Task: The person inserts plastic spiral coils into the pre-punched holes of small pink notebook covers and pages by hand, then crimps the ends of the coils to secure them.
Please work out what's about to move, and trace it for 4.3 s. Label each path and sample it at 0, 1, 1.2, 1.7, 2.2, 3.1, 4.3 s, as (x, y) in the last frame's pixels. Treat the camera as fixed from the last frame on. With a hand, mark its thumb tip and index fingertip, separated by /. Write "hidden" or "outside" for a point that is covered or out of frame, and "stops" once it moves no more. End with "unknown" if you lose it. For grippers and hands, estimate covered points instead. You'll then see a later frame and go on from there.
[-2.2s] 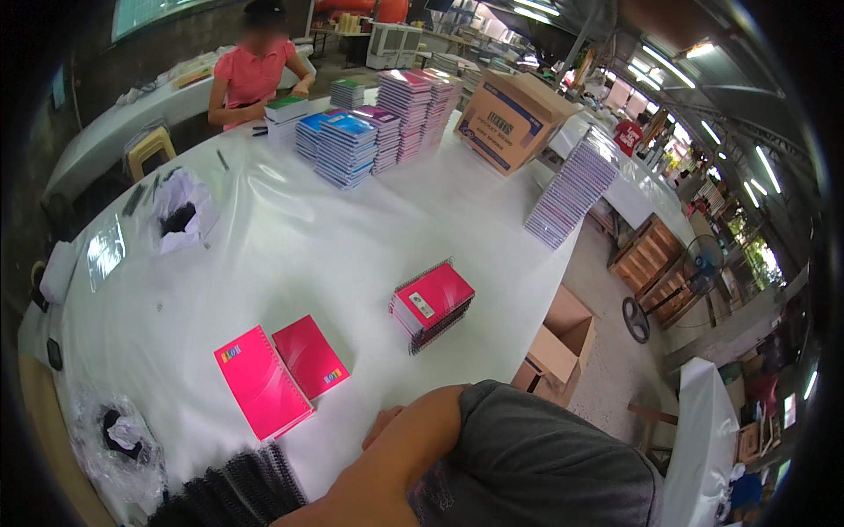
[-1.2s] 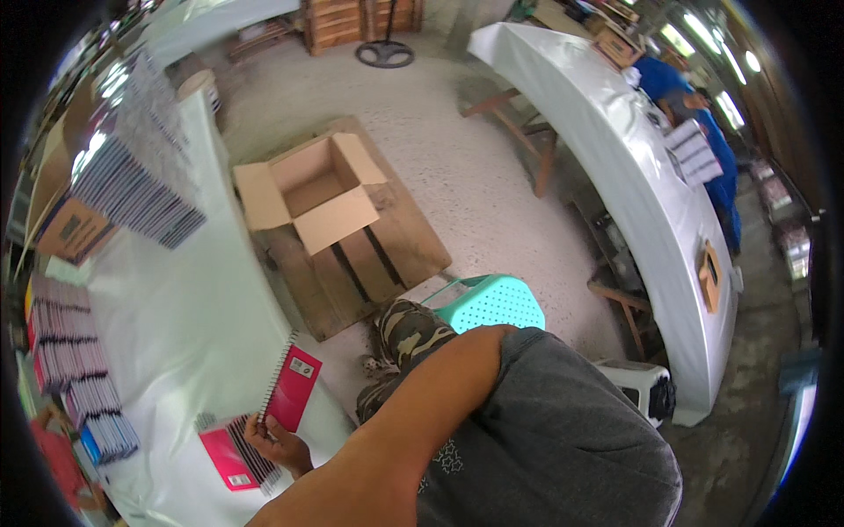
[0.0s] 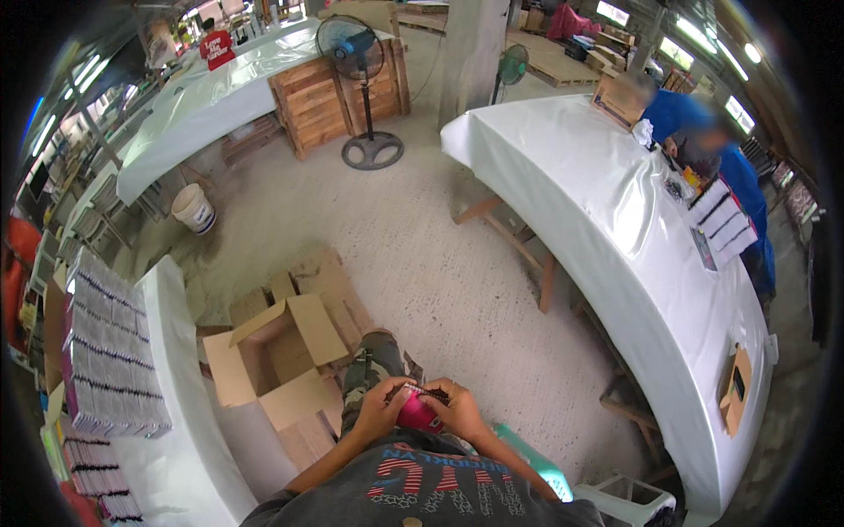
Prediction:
pink spiral notebook: (417, 410) (411, 160) (398, 124) (335, 194) (379, 172) (453, 163) (454, 197)
left hand: (407, 389)/(410, 382) (394, 144)/(396, 152) (384, 122)/(386, 129) (338, 191)/(332, 199) (377, 169)/(381, 176) (451, 159)/(459, 165) (453, 193)/(457, 197)
right hand: (423, 399)/(424, 388) (428, 159)/(426, 157) (407, 113)/(401, 114) (385, 22)/(386, 18) (351, 23)/(350, 15) (396, 4)/(399, 0) (326, 215)/(319, 224)

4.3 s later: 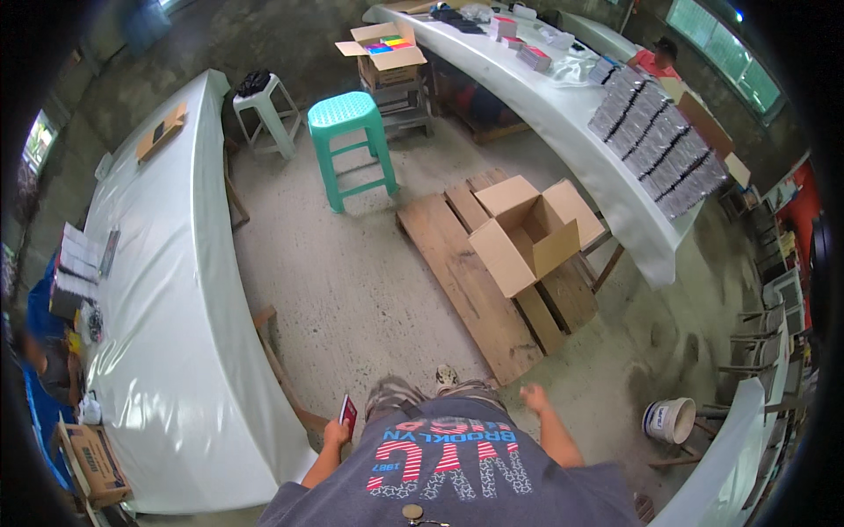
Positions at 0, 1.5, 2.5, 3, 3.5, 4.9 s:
pink spiral notebook: (348, 415) (430, 95) (495, 69) (491, 67) (494, 68) hidden
left hand: (348, 417)/(344, 416) (391, 108)/(392, 103) (435, 89)/(433, 93) (446, 91)/(444, 94) (452, 93)/(450, 97) (521, 70)/(526, 73)
right hand: (518, 393)/(526, 387) (440, 98)/(436, 94) (496, 67)/(500, 72) (492, 67)/(499, 70) (494, 66)/(500, 72) (494, 101)/(496, 105)

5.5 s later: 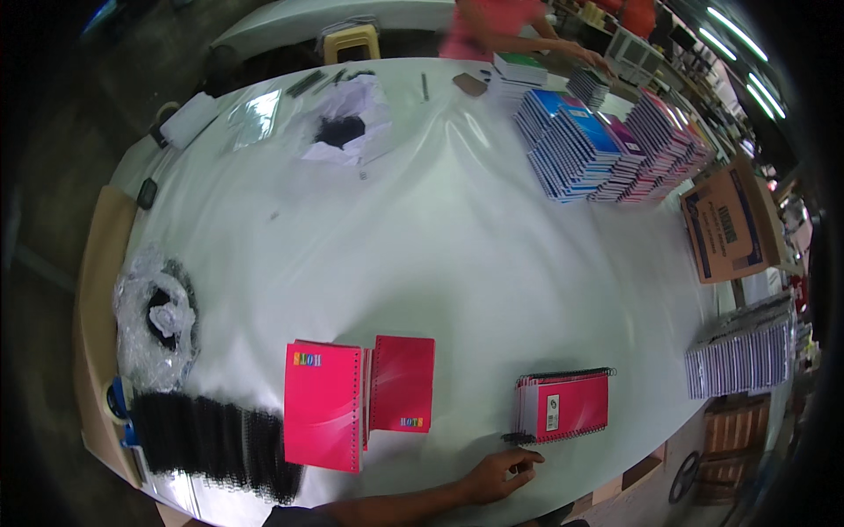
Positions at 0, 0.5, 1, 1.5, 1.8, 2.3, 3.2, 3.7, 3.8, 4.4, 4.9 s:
pink spiral notebook: hidden hidden hidden outside (470, 472) (460, 465) (453, 475) (452, 480) (454, 479) (609, 458) (560, 370)
left hand: (530, 474)/(540, 459) (526, 465)/(536, 452) (526, 446)/(533, 437) (526, 442)/(531, 437) (448, 435)/(474, 435) (441, 444)/(450, 433) (430, 453)/(436, 446) (427, 457)/(425, 455) (426, 457)/(425, 452) (630, 454)/(646, 417) (538, 375)/(528, 358)
right hand: (482, 454)/(483, 445) (473, 472)/(474, 459) (430, 506)/(432, 491) outside/(486, 525) (461, 463)/(460, 451) (451, 445)/(450, 432) (442, 459)/(451, 449) (437, 472)/(452, 459) (437, 473)/(452, 460) (647, 442)/(675, 410) (607, 376)/(600, 354)

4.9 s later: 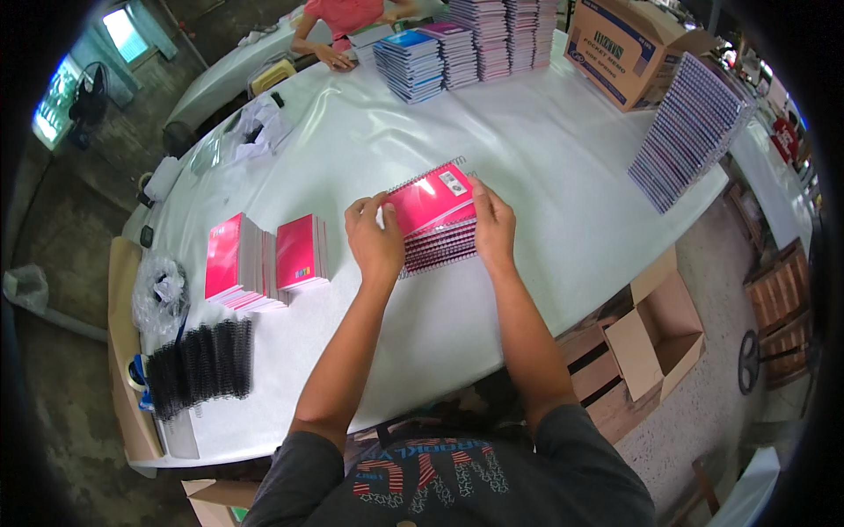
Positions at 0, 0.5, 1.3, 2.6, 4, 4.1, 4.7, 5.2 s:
pink notebook: (297, 250) (297, 250) (297, 250) (343, 338) (355, 324) (355, 323) (351, 339) (350, 370)
black spiral coil: hidden hidden hidden hidden (280, 338) (280, 337) (278, 353) (279, 369)
left hand: (392, 201)/(383, 194) (395, 222)/(393, 239) (395, 223)/(374, 210) (262, 348)/(247, 337) (289, 329)/(297, 342) (288, 330)/(296, 339) (305, 352)/(299, 335) (312, 392)/(304, 370)
right hand: (476, 183)/(475, 177) (477, 199)/(484, 188) (489, 199)/(498, 183) (354, 341)/(330, 329) (359, 328)/(344, 317) (359, 329)/(344, 318) (361, 342)/(337, 333) (369, 377)/(337, 362)

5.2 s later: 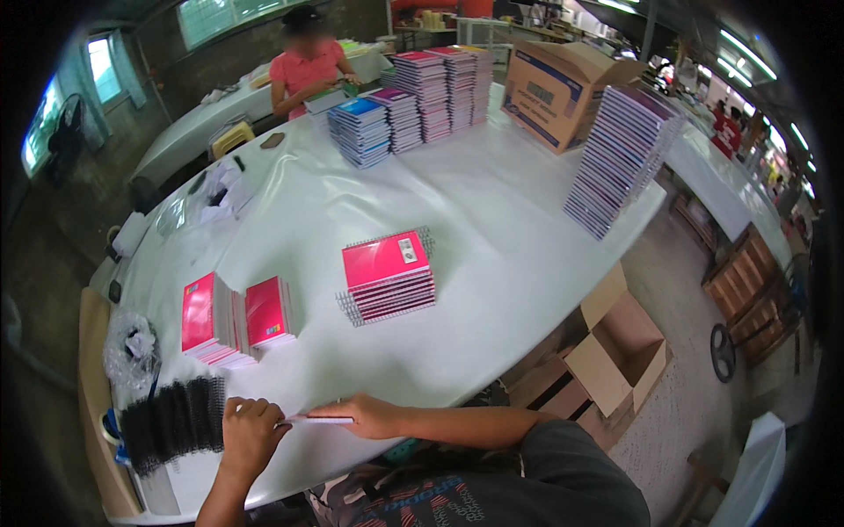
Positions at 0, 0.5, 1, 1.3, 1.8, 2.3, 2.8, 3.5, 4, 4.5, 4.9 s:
pink notebook: (320, 420) (328, 426) (315, 460) (315, 458) (317, 442) (315, 445) (330, 418) (366, 411) (365, 401) (384, 272) (390, 240)
black spiral coil: (253, 420) (265, 416) (264, 450) (254, 444) (293, 434) (284, 438) (319, 391) (362, 385) (371, 379) (410, 289) (394, 265)
left hand: (287, 441)/(277, 421) (345, 470)/(296, 427) (291, 449)/(231, 437) (279, 456)/(242, 430) (273, 446)/(249, 429) (315, 442)/(292, 424) (376, 465)/(323, 409) (334, 394)/(338, 384) (343, 387)/(347, 387) (378, 240)/(370, 221) (356, 232)/(329, 224)
right hand: (339, 423)/(308, 411) (347, 433)/(320, 413) (351, 460)/(310, 447) (346, 458)/(310, 445) (342, 448)/(316, 432) (332, 456)/(308, 438) (339, 459)/(322, 398) (345, 392)/(345, 385) (357, 385)/(356, 374) (418, 239)/(411, 215) (423, 233)/(434, 221)

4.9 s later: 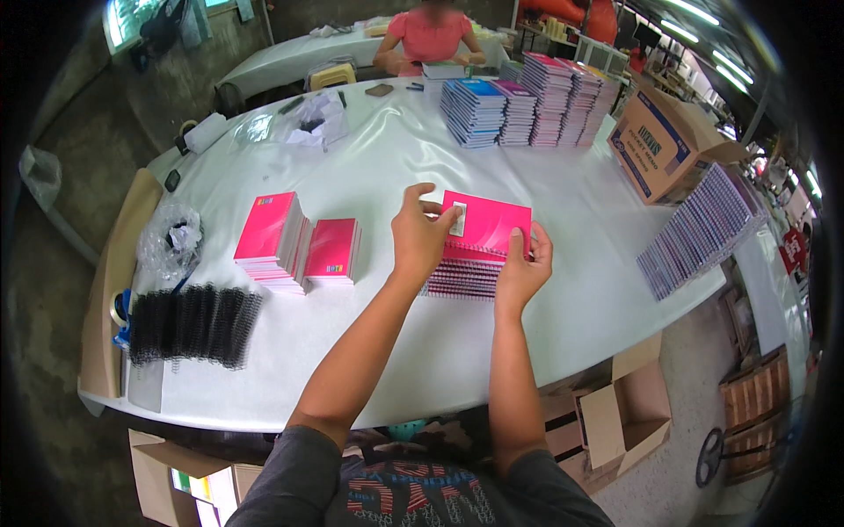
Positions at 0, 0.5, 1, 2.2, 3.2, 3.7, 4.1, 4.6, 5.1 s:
pink notebook: (485, 225) (474, 241) stops
pink notebook: (331, 248) (331, 248) (333, 244) (344, 340) (352, 331) (349, 335) (346, 345) (347, 360) (353, 354)
black spiral coil: (483, 250) (473, 261) stops
black spiral coil: hidden hidden hidden (244, 317) (282, 327) (277, 335) (269, 347) (260, 365) (280, 320)
left hand: (457, 206)/(430, 188) (434, 236)/(427, 247) (340, 277)/(335, 244) (246, 325)/(234, 320) (293, 321)/(290, 321) (304, 333)/(300, 317) (310, 335)/(304, 319) (313, 368)/(301, 327) (368, 423)/(342, 366)
right hand: (517, 230)/(529, 223) (507, 245)/(509, 239) (498, 272)/(515, 259) (356, 340)/(338, 327) (361, 334)/(348, 321) (357, 339)/(344, 323) (358, 351)/(341, 335) (356, 365)/(338, 350) (364, 354)/(346, 340)

